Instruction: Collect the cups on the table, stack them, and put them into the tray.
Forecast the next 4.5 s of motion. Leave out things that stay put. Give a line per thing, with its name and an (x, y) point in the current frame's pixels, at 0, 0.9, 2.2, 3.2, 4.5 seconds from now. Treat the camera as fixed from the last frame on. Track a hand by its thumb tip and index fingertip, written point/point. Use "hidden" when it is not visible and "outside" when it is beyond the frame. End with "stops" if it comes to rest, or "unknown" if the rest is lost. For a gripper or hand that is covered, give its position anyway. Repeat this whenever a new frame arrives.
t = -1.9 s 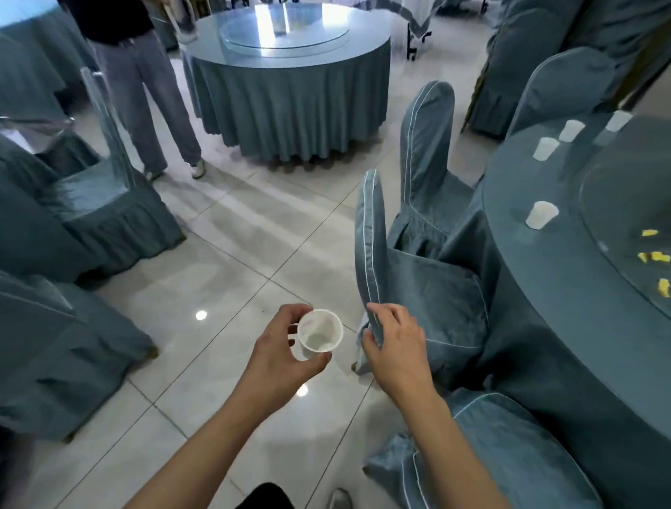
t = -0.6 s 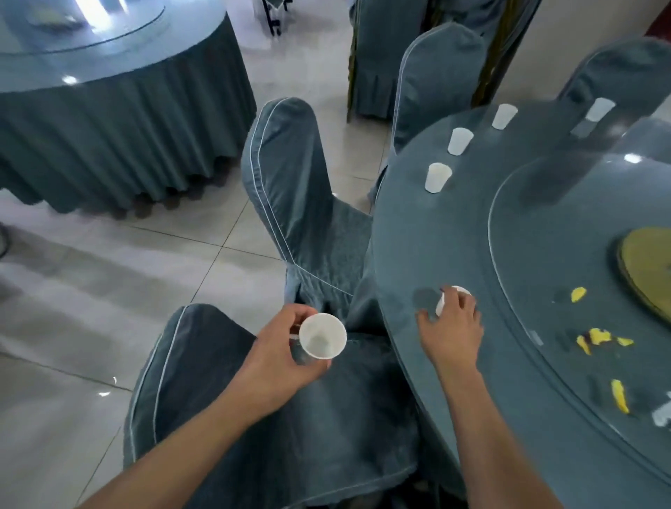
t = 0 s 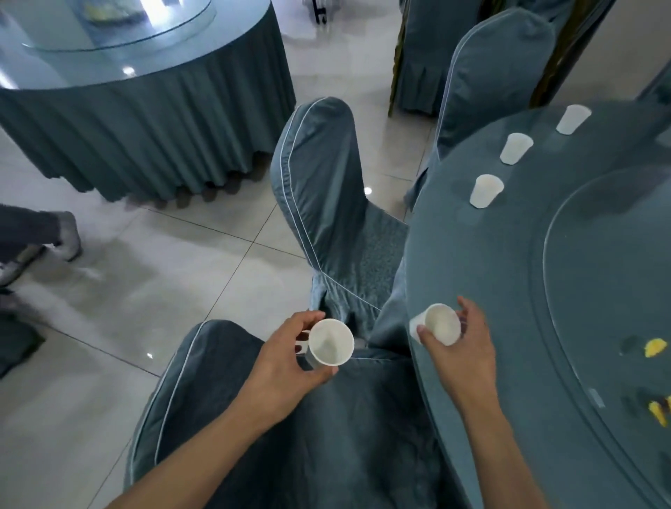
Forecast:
white cup (base of the cup stack): (329, 343) (15, 376) (216, 92) (388, 78) (472, 106)
small white cup: (437, 324) (70, 354) (241, 103) (401, 99) (473, 127)
left hand: (335, 372)/(324, 318) (48, 393)/(29, 344) (223, 107)/(224, 75) (383, 89)/(403, 69) (461, 111)/(483, 107)
right hand: (419, 328)/(456, 299) outside/(35, 301) (261, 125)/(279, 117) (401, 120)/(418, 117) (475, 154)/(489, 168)

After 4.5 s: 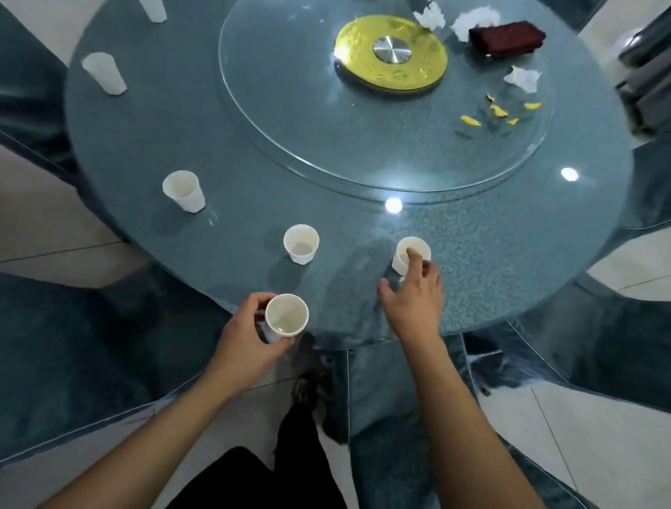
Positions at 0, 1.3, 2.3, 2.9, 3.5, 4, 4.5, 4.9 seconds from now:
white cup (base of the cup stack): (279, 325) (234, 264) (228, 256) (147, 229) (138, 224) (140, 221) (147, 232) (38, 274)
small white cup: (410, 255) (267, 276) hidden hidden hidden hidden hidden hidden
small white cup: (301, 244) (301, 244) (251, 257) (167, 231) hidden hidden hidden hidden
small white cup: (185, 191) (185, 191) (185, 191) (189, 190) (137, 197) (153, 214) (155, 218) (49, 253)
left hand: (295, 341)/(280, 305) (248, 281)/(237, 240) (243, 268)/(238, 234) (166, 242)/(148, 211) (160, 239)/(141, 200) (163, 230)/(139, 193) (167, 243)/(140, 195) (71, 283)/(17, 227)
right hand: (383, 282)/(410, 256) (254, 237)/(284, 209) (222, 243)/(246, 209) (173, 201)/(190, 159) (111, 210)/(131, 175) (148, 237)/(169, 194) (178, 272)/(197, 230) (108, 277)/(130, 230)

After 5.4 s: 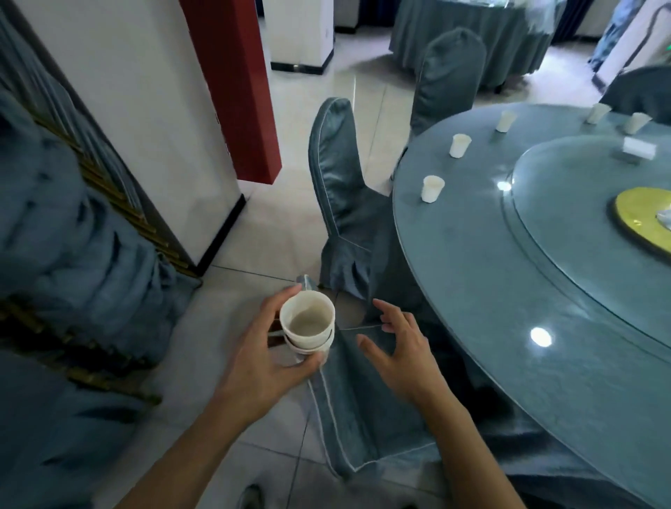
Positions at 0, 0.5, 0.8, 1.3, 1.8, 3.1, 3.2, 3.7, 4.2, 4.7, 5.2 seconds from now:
white cup (base of the cup stack): (308, 338) (209, 257) (247, 189) (300, 126) (348, 115) (360, 68) (361, 65) (386, 66) (409, 80) (417, 80) (432, 59)
small white cup: (307, 318) (192, 228) (241, 161) (299, 97) (352, 88) hidden hidden hidden hidden hidden hidden
small white cup: (432, 189) (432, 189) (432, 189) (432, 189) (432, 189) (373, 58) (371, 57) (396, 70) (417, 84) (425, 85) hidden
small white cup: (459, 146) (459, 146) (459, 146) (459, 146) (459, 146) (459, 146) (459, 146) (459, 146) (461, 144) (453, 97) (443, 58)
left hand: (323, 359)/(306, 293) (222, 278)/(212, 220) (254, 209)/(253, 162) (301, 143)/(310, 108) (344, 128)/(363, 103) (357, 75)/(379, 58) (358, 73)/(380, 55) (382, 74)/(406, 55) (405, 88)/(428, 74) (412, 87)/(436, 73) (427, 66)/(453, 51)
right hand: (358, 335)/(373, 299) (275, 267)/(295, 241) (300, 208)/(315, 190) (346, 161)/(364, 153) (398, 169)/(416, 168) (362, 53)/(381, 51) (360, 52)/(380, 50) (415, 99)/(426, 105) (452, 137)/(473, 142) (446, 87)/(461, 93) (436, 48)/(452, 52)

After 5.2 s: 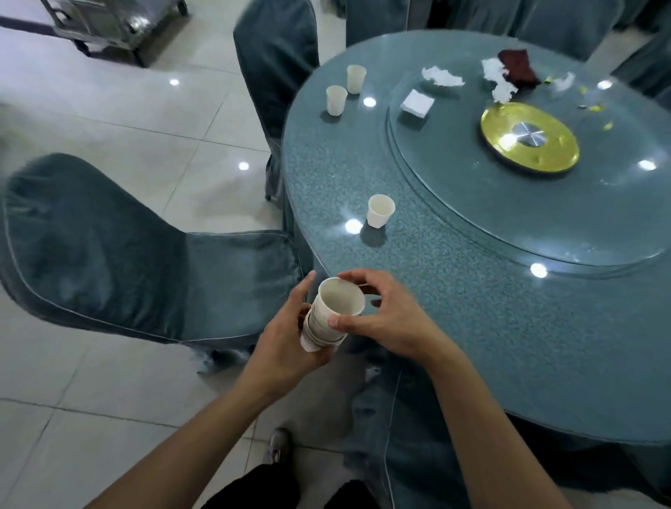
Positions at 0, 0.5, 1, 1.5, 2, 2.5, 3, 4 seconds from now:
white cup (base of the cup stack): (318, 333) (309, 271) (333, 209) (339, 196) (336, 196) (333, 198) (335, 195) (278, 211)
small white cup: (338, 303) (327, 249) (344, 196) (343, 196) (340, 197) hidden hidden hidden
small white cup: (380, 211) (380, 211) (380, 211) (377, 208) (373, 175) (342, 205) (341, 205) (284, 197)
left hand: (339, 350)/(316, 274) (326, 286)/(316, 220) (344, 223)/(332, 171) (338, 208)/(335, 174) (340, 213)/(331, 173) (342, 215)/(328, 170) (347, 197)/(337, 174) (291, 223)/(269, 198)
right hand: (329, 323)/(339, 279) (316, 255)/(329, 230) (335, 200)/(345, 176) (362, 181)/(374, 170) (359, 162)/(378, 139) (335, 188)/(343, 159) (349, 188)/(347, 166) (322, 206)/(329, 182)

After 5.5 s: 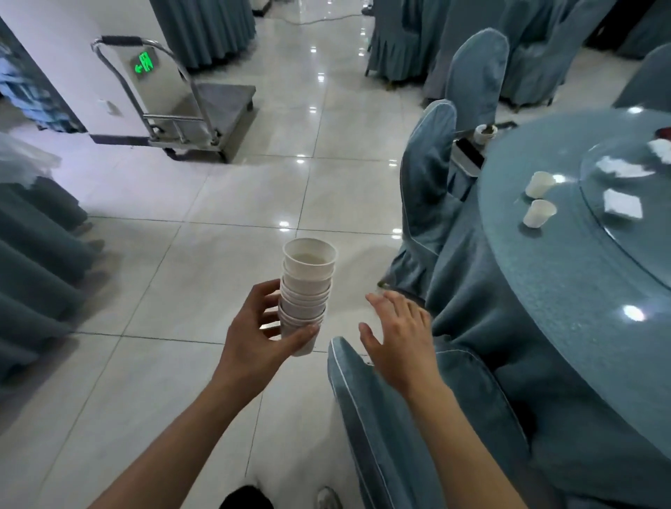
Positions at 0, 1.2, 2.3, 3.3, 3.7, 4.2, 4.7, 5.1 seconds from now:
white cup (base of the cup stack): (302, 320) (430, 142) (523, 166) (529, 147) (535, 140) (533, 144) (526, 160) (524, 155)
small white cup: (309, 260) (454, 128) (539, 163) hidden hidden hidden hidden hidden
small white cup: (539, 213) (539, 213) (546, 212) (541, 144) (543, 142) hidden hidden hidden
small white cup: (540, 185) (540, 185) (540, 185) (540, 185) (548, 183) (559, 127) (535, 163) (533, 154)
left hand: (317, 331)/(290, 284) (428, 154)/(434, 133) (519, 173)/(528, 159) (520, 153)/(533, 134) (529, 145)/(541, 130) (530, 149)/(539, 134) (526, 166)/(536, 154) (525, 162)/(532, 148)
right hand: (365, 323)/(371, 295) (453, 189)/(470, 185) (538, 200)/(561, 206) (554, 134)/(570, 135) (535, 181)/(557, 176) (550, 121)/(569, 118) (539, 132)/(565, 130) (561, 156)/(566, 157)

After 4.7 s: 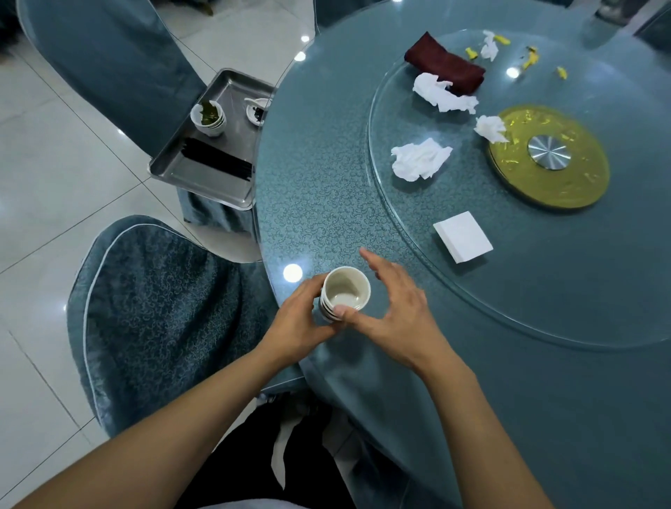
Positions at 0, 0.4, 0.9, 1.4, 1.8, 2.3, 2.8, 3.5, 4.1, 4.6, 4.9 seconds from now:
white cup (base of the cup stack): (335, 306) (328, 303) (120, 278) outside outside outside (50, 13) (173, 27) (223, 76) (224, 80) (214, 49)
small white cup: (346, 291) (333, 280) (121, 215) outside outside outside outside (182, 5) (230, 60) (230, 70) (219, 41)
left hand: (345, 324)/(338, 279) (340, 320)/(328, 277) (152, 286)/(115, 231) outside outside outside (64, 29)/(53, 2) (182, 29)/(175, 20) (229, 78)/(222, 73) (226, 88)/(220, 78) (215, 62)/(218, 53)
right hand: (338, 309)/(363, 250) (387, 296)/(387, 273) (216, 273)/(225, 249) (9, 243)/(19, 210) (25, 198)/(33, 171) (65, 94)/(75, 74) (121, 35)/(131, 20) (214, 45)/(220, 36) (240, 76)/(244, 70) (241, 84)/(245, 78) (233, 68)/(237, 61)

